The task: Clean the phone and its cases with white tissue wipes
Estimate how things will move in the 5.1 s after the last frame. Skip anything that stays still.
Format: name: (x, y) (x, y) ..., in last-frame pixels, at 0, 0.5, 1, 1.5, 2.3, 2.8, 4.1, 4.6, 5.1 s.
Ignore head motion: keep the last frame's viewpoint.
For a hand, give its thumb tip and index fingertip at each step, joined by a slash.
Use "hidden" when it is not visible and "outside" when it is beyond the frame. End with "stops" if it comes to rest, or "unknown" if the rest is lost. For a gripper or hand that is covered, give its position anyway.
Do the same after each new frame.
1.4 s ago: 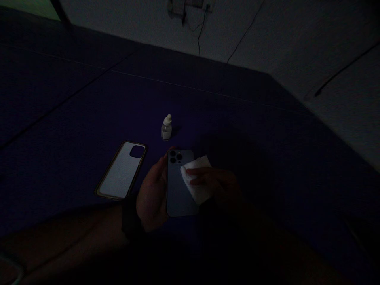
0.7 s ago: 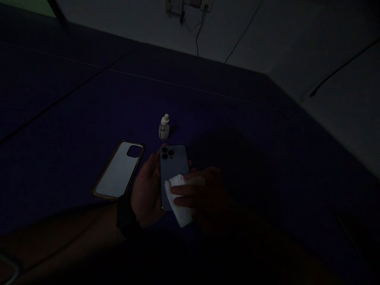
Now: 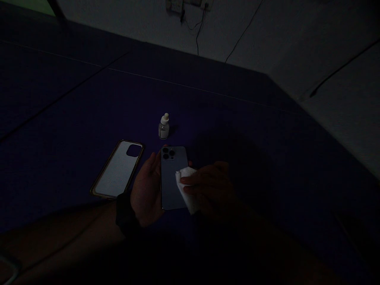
white tissue wipe: (188, 188) (185, 194) (178, 197) (178, 194) (181, 203) (181, 197) (182, 193) (182, 193) (185, 190)
left hand: (159, 152)/(178, 148) (160, 152)/(183, 149) (162, 152)/(185, 151) (161, 152)/(186, 152) (161, 152)/(181, 155) (162, 152)/(182, 154) (164, 150)/(186, 157) (165, 150)/(186, 159) (168, 152)/(187, 158)
right hand: (195, 193)/(183, 193) (191, 203)/(181, 203) (188, 209)/(175, 205) (188, 205)/(176, 203) (188, 217)/(180, 216) (188, 203)/(182, 205) (189, 201)/(182, 202) (188, 202)/(182, 203) (189, 197)/(184, 198)

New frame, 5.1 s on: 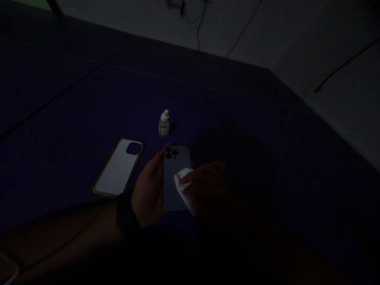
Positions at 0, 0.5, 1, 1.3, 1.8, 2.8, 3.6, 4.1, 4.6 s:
white tissue wipe: (186, 188) (175, 202) (172, 206) (181, 200) (174, 206) (173, 199) (182, 192) (180, 197) (174, 198)
left hand: (168, 150)/(188, 156) (166, 149)/(189, 157) (162, 150)/(182, 153) (162, 150)/(183, 151) (163, 151)/(186, 152) (160, 152)/(181, 149) stops
right hand: (190, 195)/(185, 197) (184, 211)/(175, 213) (181, 217)/(171, 217) (186, 213)/(177, 211) (182, 218)/(171, 214) (182, 218)/(167, 205) (188, 199)/(175, 197) (185, 206)/(173, 202) (183, 206)/(167, 200)

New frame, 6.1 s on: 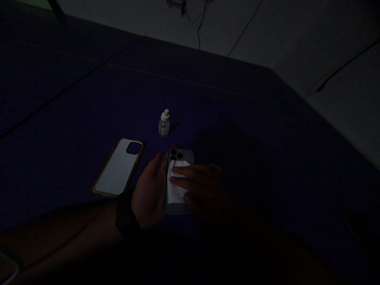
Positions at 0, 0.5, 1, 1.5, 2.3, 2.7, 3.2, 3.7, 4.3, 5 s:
blue smartphone: (180, 181) (179, 182) (180, 181) (182, 182) (179, 182) (178, 181) (194, 167) (202, 168) (185, 197) (168, 193)
phone case with dark rim: (117, 167) (117, 167) (117, 167) (117, 167) (117, 167) (117, 167) (117, 167) (132, 155) (149, 189) (159, 193)
white tissue wipe: (179, 181) (183, 183) (191, 183) (194, 178) (211, 168) (223, 172) stops
left hand: (162, 153)/(180, 150) (161, 153)/(180, 148) (165, 152)/(184, 147) (164, 151)/(182, 147) (162, 152)/(184, 157) (157, 151)/(181, 160) (162, 149)/(170, 132) (140, 165)/(131, 138) (159, 170)/(145, 147) (158, 175)/(161, 156)
right hand: (186, 194)/(171, 183) (190, 189)/(178, 185) (193, 185)/(184, 183) (194, 174)/(194, 154) (211, 157)/(209, 152) (174, 196)/(180, 172) (188, 177)/(183, 165) (200, 181)/(194, 160) (194, 195)/(168, 185) (177, 189)/(174, 173)

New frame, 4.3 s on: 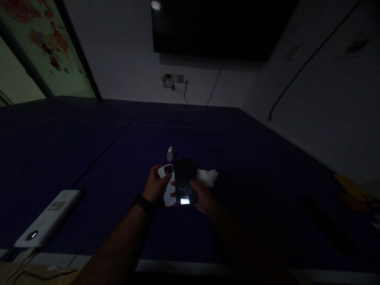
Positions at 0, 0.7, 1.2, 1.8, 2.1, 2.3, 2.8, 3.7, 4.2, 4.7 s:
blue smartphone: (185, 184) (178, 185) (184, 195) (182, 202) (177, 184) (173, 176) (190, 180) (183, 183) (181, 186) (183, 187)
phone case with dark rim: (169, 184) (174, 182) (184, 195) (182, 201) (177, 184) (173, 176) (190, 178) (183, 183) (181, 186) (183, 187)
left hand: (172, 174)/(163, 166) (173, 173)/(172, 169) (181, 178)/(182, 174) (183, 180)/(184, 181) (168, 170)/(170, 168) (163, 167)/(163, 164) (181, 181)/(179, 180) (180, 192)/(182, 182) (176, 191)/(178, 182) (177, 190)/(179, 182)
right hand: (188, 180)/(177, 181) (182, 183)/(179, 177) (187, 176)/(183, 180) (186, 177)/(186, 190) (182, 180)/(181, 189) (185, 176)/(181, 182) (204, 167)/(198, 170) (189, 185)/(182, 179) (188, 195)/(180, 178) (184, 193)/(180, 180)

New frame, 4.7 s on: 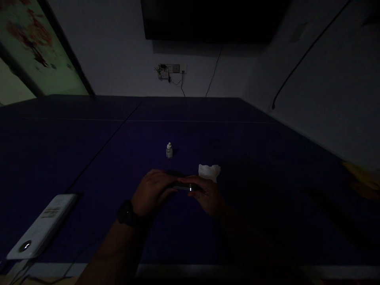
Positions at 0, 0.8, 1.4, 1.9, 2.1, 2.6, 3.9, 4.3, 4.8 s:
blue smartphone: (183, 187) (188, 181) (189, 186) (190, 191) (188, 191) (188, 180) (175, 178) (175, 181) (176, 184)
phone case with dark rim: (183, 187) (188, 181) (189, 186) (190, 191) (189, 191) (188, 180) hidden hidden hidden
left hand: (177, 189)/(178, 181) (184, 191)/(182, 181) (185, 192)/(188, 184) (187, 194)/(189, 189) (186, 194)/(188, 189) (182, 188)/(183, 180) (165, 164)/(174, 166) (162, 167)/(176, 168) (166, 166)/(173, 171)
right hand: (185, 193)/(180, 179) (197, 182)/(191, 177) (189, 197)/(189, 177) (184, 196)/(186, 191) (184, 197)/(184, 190) (189, 183)/(189, 175) (179, 183)/(181, 169) (180, 181)/(181, 173) (183, 177)/(182, 173)

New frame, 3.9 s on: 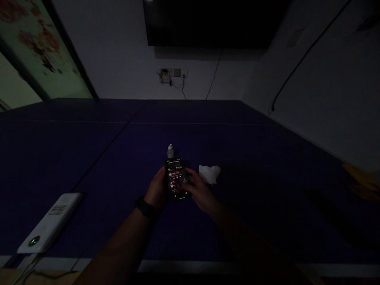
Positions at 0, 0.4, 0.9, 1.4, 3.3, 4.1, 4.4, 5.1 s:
blue smartphone: (177, 179) (176, 181) (178, 185) (180, 192) (179, 188) stops
white tissue wipe: (210, 174) (210, 174) (210, 174) (210, 174) (208, 174) (196, 167) (190, 157) (187, 158)
left hand: (167, 165)/(176, 167) (165, 168)/(177, 169) (168, 167)/(175, 172) (174, 171)/(176, 177) (152, 167)/(146, 161) unknown
right hand: (181, 183)/(183, 170) (182, 181)/(182, 174) (185, 178)/(184, 174) (182, 178)/(180, 184) (211, 167)/(215, 163) (195, 160)/(197, 157) (191, 155)/(193, 153) (191, 163)/(189, 157)

